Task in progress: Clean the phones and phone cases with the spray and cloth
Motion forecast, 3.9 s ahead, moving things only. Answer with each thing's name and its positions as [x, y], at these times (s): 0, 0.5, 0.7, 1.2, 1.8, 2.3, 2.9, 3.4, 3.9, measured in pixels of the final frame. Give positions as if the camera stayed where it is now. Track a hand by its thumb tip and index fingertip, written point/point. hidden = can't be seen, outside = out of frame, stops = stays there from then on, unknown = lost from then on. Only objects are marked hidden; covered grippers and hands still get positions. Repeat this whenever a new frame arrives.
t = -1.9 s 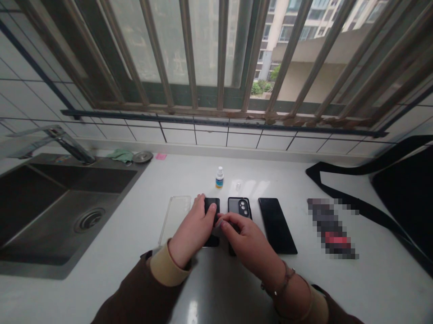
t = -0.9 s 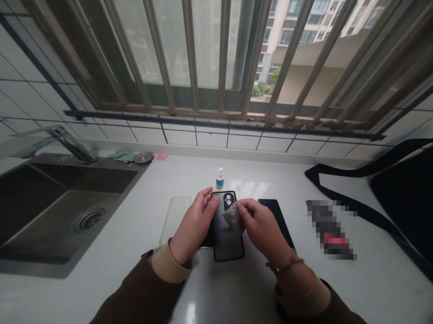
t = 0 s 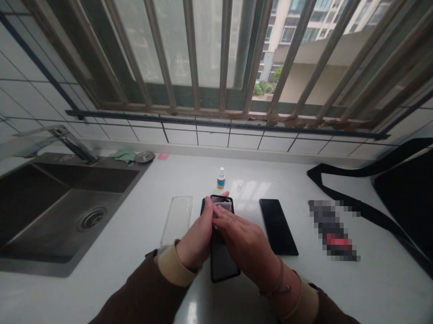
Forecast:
black-rimmed translucent phone case: [224, 238] [222, 238] [224, 240] [202, 216] [225, 240] [220, 232] [213, 219] [226, 239] [225, 240]
small gray cleaning cloth: [223, 208] [225, 208] [227, 207] [203, 238] [228, 205] [223, 211] [208, 229] [228, 208] [225, 211]
left hand: [209, 194]/[228, 196] [214, 196]/[232, 198] [216, 198]/[233, 197] [184, 189]/[200, 183] [219, 200]/[235, 200] [210, 196]/[223, 195] [196, 193]/[223, 204] [218, 199]/[241, 205] [217, 201]/[237, 205]
right hand: [221, 230]/[205, 224] [224, 226]/[213, 220] [226, 221]/[216, 216] [207, 258]/[197, 259] [229, 223]/[217, 214] [228, 224]/[216, 214] [214, 245]/[201, 242] [238, 215]/[229, 205] [225, 222]/[217, 215]

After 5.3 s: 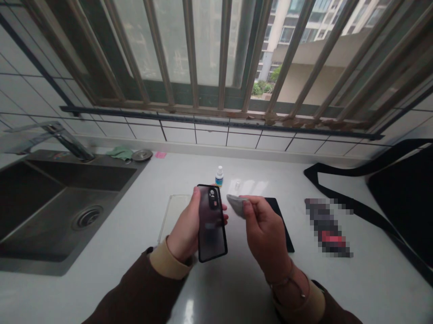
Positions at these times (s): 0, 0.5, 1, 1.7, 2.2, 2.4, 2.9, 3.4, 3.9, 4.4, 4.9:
black-rimmed translucent phone case: [211, 222] [198, 211] [203, 216] [202, 213] [225, 221] [234, 216] stops
small gray cleaning cloth: [237, 205] [210, 228] [217, 226] [227, 219] [231, 222] [236, 216] [240, 218] [253, 202] stops
black smartphone with back sticker: [281, 221] [281, 221] [281, 221] [281, 221] [281, 221] [281, 221] [281, 221] [281, 221] [281, 221] [267, 243] [269, 245]
left hand: [199, 188]/[219, 194] [181, 187]/[195, 179] [186, 187]/[202, 182] [181, 186]/[208, 190] unknown
right hand: [243, 205]/[236, 203] [215, 229]/[210, 232] [222, 221]/[215, 221] [233, 211]/[228, 216] [229, 211]/[229, 220] [240, 208]/[238, 216] [243, 210]/[242, 216] [260, 195]/[260, 199] [261, 195]/[262, 197] [258, 199]/[258, 200] [259, 195]/[260, 196]

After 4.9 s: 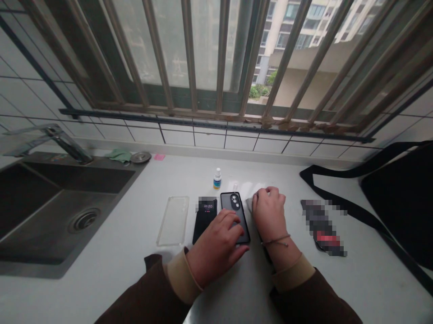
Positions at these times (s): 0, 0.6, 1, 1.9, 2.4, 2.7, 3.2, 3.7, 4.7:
small gray cleaning cloth: [250, 203] [250, 202] [255, 197] [266, 217] [241, 203] [239, 187] [208, 229] [224, 201] [233, 196]
black smartphone with back sticker: [265, 245] [261, 238] [264, 238] [275, 238] [237, 237] [230, 232] [208, 210] [226, 237] [220, 225]
left hand: [247, 250]/[244, 239] [248, 257]/[248, 241] [254, 264]/[250, 244] [280, 279]/[264, 262] [241, 219]/[252, 218] [219, 207]/[249, 220] [200, 199]/[226, 204] [222, 208]/[241, 216] [222, 203]/[231, 198]
right hand: [257, 196]/[258, 198] [255, 196]/[256, 200] [261, 192]/[258, 198] [262, 206]/[263, 214] [246, 186]/[244, 196] [248, 195]/[242, 192] [213, 246]/[205, 246] [229, 213]/[220, 211] [233, 208]/[224, 204]

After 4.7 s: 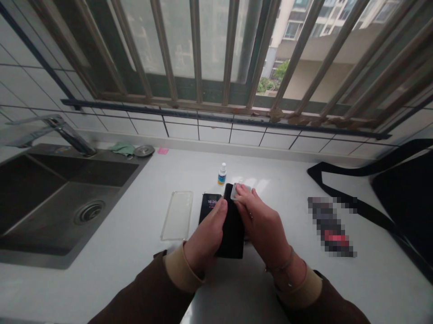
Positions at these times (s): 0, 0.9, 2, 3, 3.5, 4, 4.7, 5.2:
small gray cleaning cloth: [239, 192] [229, 200] [215, 219] [229, 201] [232, 195] [217, 218] [231, 212] [238, 208]
black smartphone with back sticker: [232, 222] [221, 209] [210, 209] [226, 221] [225, 219] [218, 211] [206, 199] [200, 194]
left hand: [228, 199]/[237, 193] [211, 193]/[230, 189] [205, 191]/[220, 202] [221, 194]/[239, 201] [222, 195]/[229, 194] unknown
right hand: [239, 204]/[231, 200] [231, 214]/[222, 212] [221, 233]/[212, 227] [235, 215]/[226, 209] [237, 207]/[229, 204] [227, 227]/[217, 223] [227, 207]/[226, 215] [243, 196]/[240, 202]

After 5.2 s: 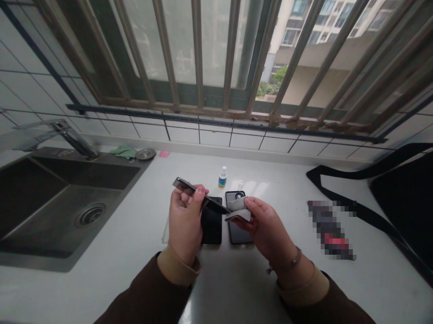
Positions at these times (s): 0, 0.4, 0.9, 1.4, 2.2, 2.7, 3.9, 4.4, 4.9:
small gray cleaning cloth: [238, 211] [248, 195] [247, 204] [241, 209] [244, 216] [238, 215] hidden [265, 192] [265, 192]
black smartphone with back sticker: [202, 197] [230, 239] [225, 247] [212, 210] [206, 207] [219, 214] [212, 213] [215, 213] [228, 218]
left hand: [203, 187]/[194, 187] [239, 213]/[241, 209] [243, 223]/[251, 211] [207, 190]/[211, 187] [211, 190]/[194, 189] [203, 187]/[222, 184] [199, 192]/[215, 188] [200, 192]/[219, 189] [214, 194]/[237, 195]
right hand: [243, 199]/[240, 205] [258, 197]/[252, 197] [250, 201]/[244, 205] [244, 198]/[241, 204] [244, 202]/[243, 212] [240, 202]/[237, 209] unknown

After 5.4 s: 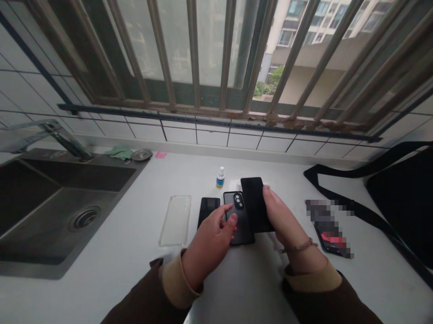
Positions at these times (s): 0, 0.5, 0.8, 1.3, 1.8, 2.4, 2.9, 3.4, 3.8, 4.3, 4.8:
black-rimmed translucent phone case: [238, 218] [232, 214] [232, 216] [237, 218] [234, 219] [225, 210] [226, 208] [225, 227] [232, 245] [231, 247] [211, 212]
black smartphone with back sticker: [257, 205] [248, 215] [243, 216] [240, 217] [235, 218] [225, 209] [226, 207] [225, 227] [232, 245] [231, 247] [211, 211]
left hand: [236, 214]/[233, 204] [241, 221]/[236, 210] [240, 220]/[236, 210] [233, 211]/[229, 205] [233, 210]/[237, 209] [213, 198]/[221, 194] [210, 198]/[220, 194] [221, 199]/[228, 203] [229, 203]/[230, 220] [229, 203]/[231, 219] [187, 189]/[205, 190]
right hand: [264, 185]/[251, 190] [245, 201]/[250, 205] [240, 206]/[246, 202] [239, 207]/[243, 206] [243, 199]/[236, 214] [244, 210]/[230, 191] [235, 215]/[229, 197] [241, 207]/[231, 217] [243, 200]/[241, 222] [240, 204]/[238, 219] [235, 210]/[230, 237]

